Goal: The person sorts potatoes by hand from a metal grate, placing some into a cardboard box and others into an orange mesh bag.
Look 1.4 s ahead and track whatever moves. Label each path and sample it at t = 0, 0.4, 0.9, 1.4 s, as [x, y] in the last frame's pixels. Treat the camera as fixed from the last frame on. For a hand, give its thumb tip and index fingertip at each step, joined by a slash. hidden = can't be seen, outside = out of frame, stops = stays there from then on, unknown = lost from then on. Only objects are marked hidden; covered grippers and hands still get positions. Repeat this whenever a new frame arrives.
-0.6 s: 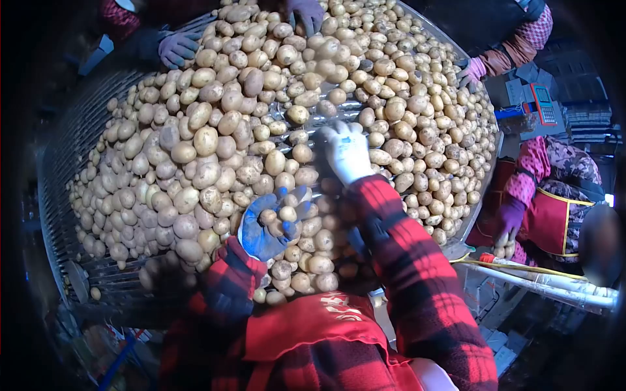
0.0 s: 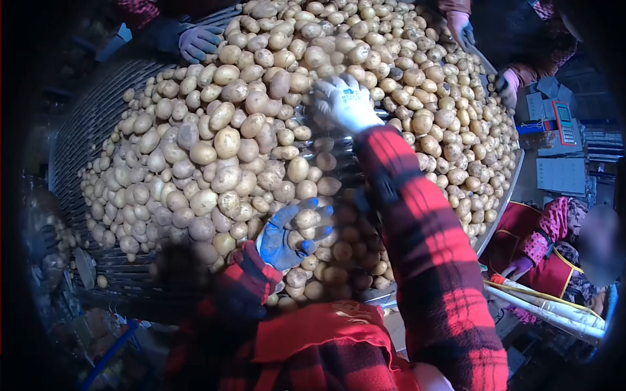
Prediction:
right hand: [321, 102]/[321, 87] [367, 157]/[365, 134] [358, 98]/[351, 91] [362, 97]/[356, 92]

